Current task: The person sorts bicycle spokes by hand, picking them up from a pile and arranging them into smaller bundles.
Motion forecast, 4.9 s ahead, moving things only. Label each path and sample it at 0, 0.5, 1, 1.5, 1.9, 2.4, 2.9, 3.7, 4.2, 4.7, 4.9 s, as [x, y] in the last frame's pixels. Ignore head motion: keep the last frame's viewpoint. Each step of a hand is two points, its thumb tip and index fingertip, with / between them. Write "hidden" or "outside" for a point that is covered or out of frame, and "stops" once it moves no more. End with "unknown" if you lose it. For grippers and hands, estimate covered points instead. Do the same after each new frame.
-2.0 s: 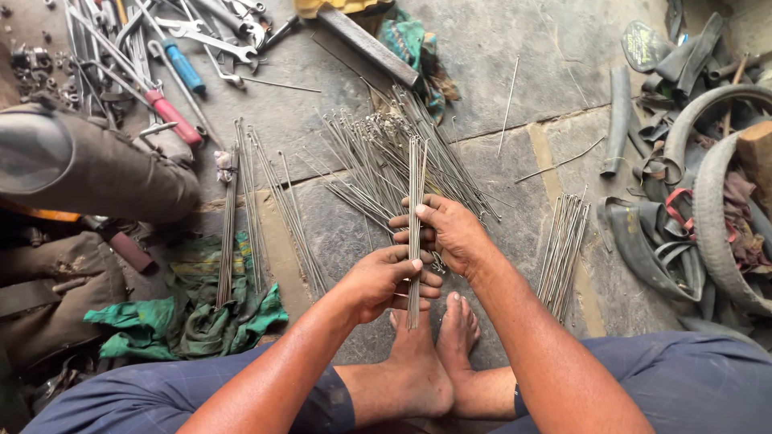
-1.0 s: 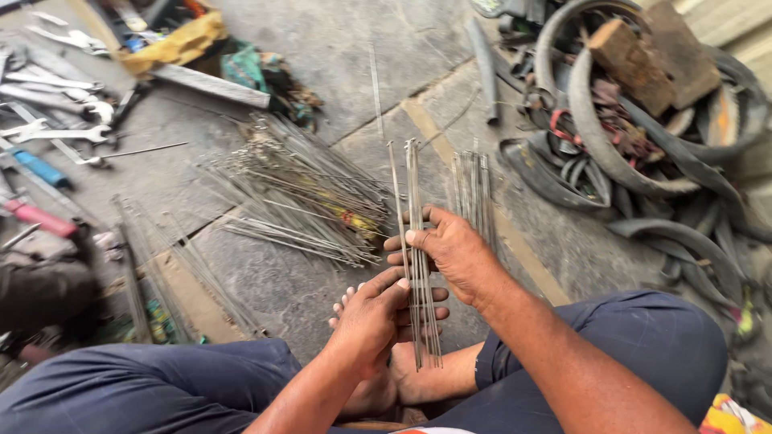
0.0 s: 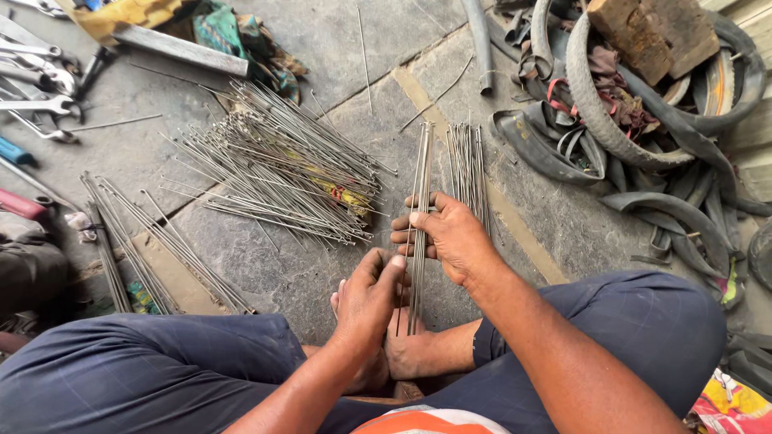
bundle of steel spokes: [420, 229] [420, 230] [417, 231] [413, 230] [415, 232] [411, 233] [409, 232] [415, 238] [416, 238] [414, 242] [414, 245]
few thin steel spokes: [385, 249] [382, 249] [360, 226] [368, 232] [372, 236] [374, 239] [373, 239] [378, 246] [378, 246] [395, 245] [398, 245]
left hand: [401, 263]/[402, 269] [403, 269]/[405, 267] [384, 264]/[381, 264] [406, 271]/[402, 272] [405, 271]/[402, 274] [405, 270]/[403, 263] [402, 270]/[403, 265] [405, 271]/[408, 267] [407, 273]/[407, 270] [396, 257]/[401, 265] [400, 260]/[402, 262]
right hand: [413, 215]/[408, 204] [413, 217]/[405, 210] [419, 211]/[403, 206] [413, 213]/[400, 208] [411, 218]/[402, 211] [415, 217]/[400, 206] [419, 218]/[402, 206] [416, 222]/[406, 213] [412, 224]/[408, 217] [410, 229]/[405, 224] [408, 230]/[405, 225]

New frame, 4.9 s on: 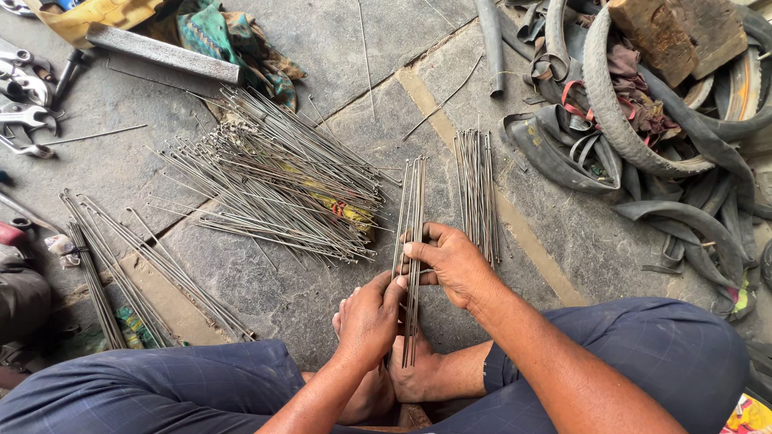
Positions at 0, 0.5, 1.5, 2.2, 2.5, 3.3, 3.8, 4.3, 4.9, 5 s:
bundle of steel spokes: [414, 262] [467, 222] hidden hidden hidden hidden hidden hidden hidden hidden
few thin steel spokes: [397, 263] [373, 250] [415, 255] [431, 279] [431, 279] [426, 277] [424, 275] [419, 268] [411, 273] [413, 272]
left hand: [400, 279]/[402, 279] [379, 269]/[386, 271] [408, 274]/[428, 271] [426, 293]/[443, 293] [423, 296]/[441, 290] [418, 297]/[436, 294] [418, 293]/[429, 299] [420, 288]/[423, 290] [415, 281]/[415, 281] [416, 281]/[416, 282]
right hand: [407, 247]/[403, 240] [464, 209]/[459, 204] [423, 211]/[416, 206] [436, 229]/[427, 219] [432, 229]/[428, 222] [431, 225]/[429, 219] [435, 221]/[426, 216] [426, 226]/[420, 218] [424, 221]/[417, 228] [425, 222]/[425, 231]

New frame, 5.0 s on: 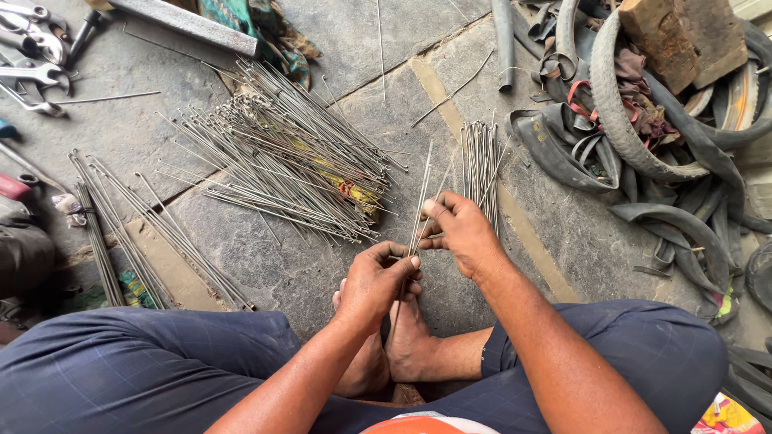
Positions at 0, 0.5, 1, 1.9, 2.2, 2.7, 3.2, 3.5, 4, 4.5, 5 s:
few thin steel spokes: [411, 251] [396, 253] [410, 253] [435, 262] [424, 253] [363, 224] [344, 204] [348, 201] [344, 192] [211, 221] [118, 241]
left hand: [414, 258]/[414, 259] [403, 251]/[404, 257] [427, 270]/[427, 246] [455, 308]/[463, 289] [429, 265]/[452, 265] [368, 227]/[384, 205] [347, 204]/[358, 176] [348, 202]/[362, 174] [350, 203]/[363, 175] [235, 173]/[247, 163] [126, 245]/[102, 244]
right hand: [427, 203]/[426, 212] [489, 169]/[479, 176] [471, 174]/[462, 183] [471, 168]/[452, 172] [496, 156]/[479, 156] [454, 179]/[451, 182] [383, 276]/[375, 293] [384, 282]/[374, 297] [388, 286]/[381, 293] [379, 299]/[377, 276] [378, 295]/[374, 275]

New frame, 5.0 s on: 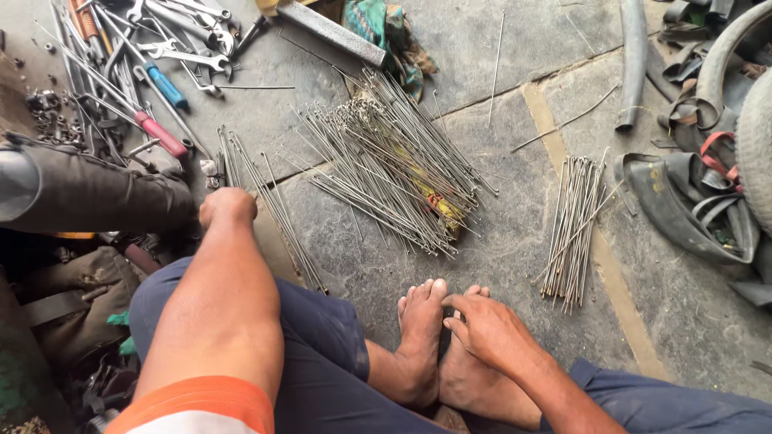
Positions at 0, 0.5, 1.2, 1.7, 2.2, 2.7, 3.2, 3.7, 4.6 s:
handful of long steel spokes: hidden hidden [377, 206] [371, 193] [416, 219] [476, 247] [521, 247] [534, 250] [505, 231]
left hand: [244, 210]/[227, 204] [307, 165]/[302, 187] [342, 180]/[339, 187] [367, 167]/[367, 175] [431, 219]/[427, 222] [485, 259]/[476, 254] [482, 256]/[486, 212] [446, 242]/[441, 229] [500, 282]/[511, 287]
right hand: [448, 321]/[448, 301] [442, 320]/[444, 299] [442, 320]/[441, 297] [448, 319]/[451, 301] [479, 300]/[480, 289] [481, 280]/[488, 252] [506, 239]/[496, 246] [521, 243]/[511, 247] [490, 208]/[485, 227]

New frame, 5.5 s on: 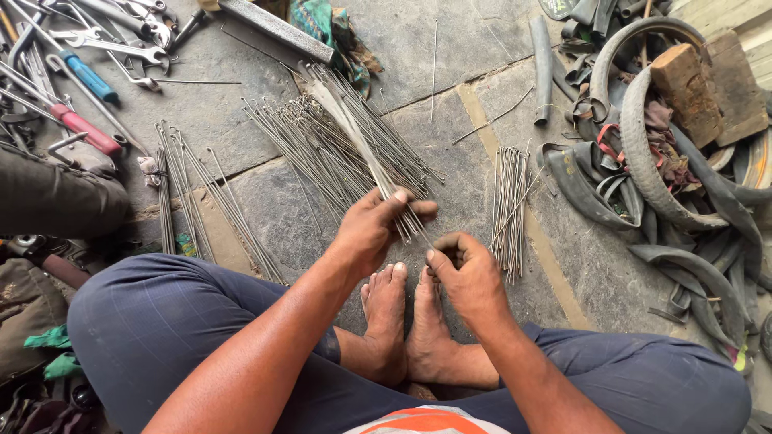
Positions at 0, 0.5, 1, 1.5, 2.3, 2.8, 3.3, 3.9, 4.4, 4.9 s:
handful of long steel spokes: [368, 159] [326, 146] [296, 138] [315, 102] [300, 113] [396, 13] [357, 16] [345, 25] [334, 31] [325, 41]
small bunch of steel spokes: [236, 217] [236, 217] [236, 217] [236, 217] [236, 217] [236, 217] [228, 198] [235, 197] [259, 208] [228, 201]
single steel spoke: [376, 175] [411, 209] [448, 205] [438, 246] [386, 237] [301, 218] hidden hidden hidden hidden
left hand: [402, 190]/[409, 194] [352, 155]/[366, 158] [331, 148]/[342, 149] [377, 160]/[381, 160] [323, 136]/[330, 134] [388, 158]/[388, 162] [371, 148]/[369, 157] [364, 149]/[364, 161] [356, 152]/[358, 162] [357, 151]/[369, 151]
right hand: [431, 253]/[431, 251] [496, 274]/[500, 271] [550, 253]/[539, 264] [457, 258]/[445, 257] [396, 250]/[394, 250] [300, 225]/[307, 220] [266, 206]/[280, 196] [266, 204]/[280, 187] [275, 197]/[291, 189] [268, 175]/[257, 159]

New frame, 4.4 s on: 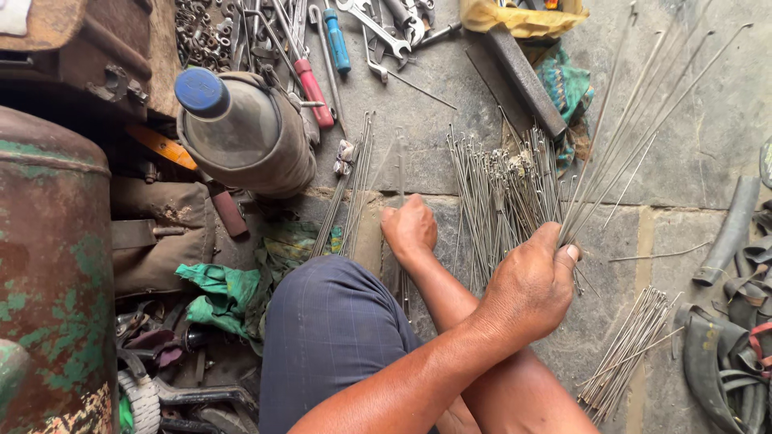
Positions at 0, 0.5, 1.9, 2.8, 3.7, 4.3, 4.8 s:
handful of long steel spokes: [627, 139] [616, 144] [699, 234] [673, 210] [600, 276] [602, 290] [603, 300]
small bunch of steel spokes: [402, 227] [416, 226] [422, 218] [423, 224] stops
left hand: [574, 250]/[559, 254] [584, 254]/[585, 255] [628, 310]/[620, 310] [612, 294]/[606, 299] [529, 309]/[530, 303] [519, 291]/[523, 279] [528, 314]/[530, 301]
right hand: [393, 211]/[409, 210] [423, 200]/[419, 180] [421, 222]/[433, 212] [352, 222]/[358, 179] [616, 262]/[593, 257] [558, 274]/[545, 272] [606, 295]/[587, 290]

